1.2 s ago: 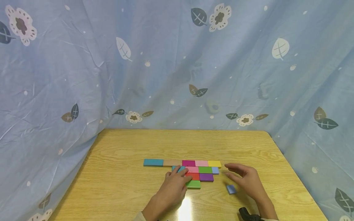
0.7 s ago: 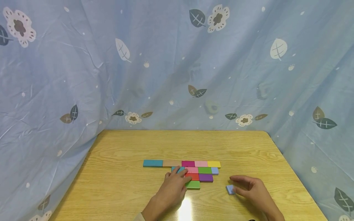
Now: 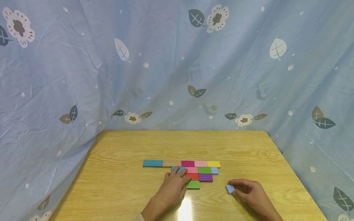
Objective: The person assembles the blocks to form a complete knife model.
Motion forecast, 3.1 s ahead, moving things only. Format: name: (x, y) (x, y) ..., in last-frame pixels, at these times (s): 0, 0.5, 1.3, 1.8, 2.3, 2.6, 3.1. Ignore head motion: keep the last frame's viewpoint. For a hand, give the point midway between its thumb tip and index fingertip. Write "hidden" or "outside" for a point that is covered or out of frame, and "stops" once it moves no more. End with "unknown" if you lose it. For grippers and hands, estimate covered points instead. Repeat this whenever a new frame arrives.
small light blue square block: (230, 188) (224, 184) (205, 183) (204, 185) stops
right hand: (232, 188) (226, 184) (206, 185) (205, 186) stops

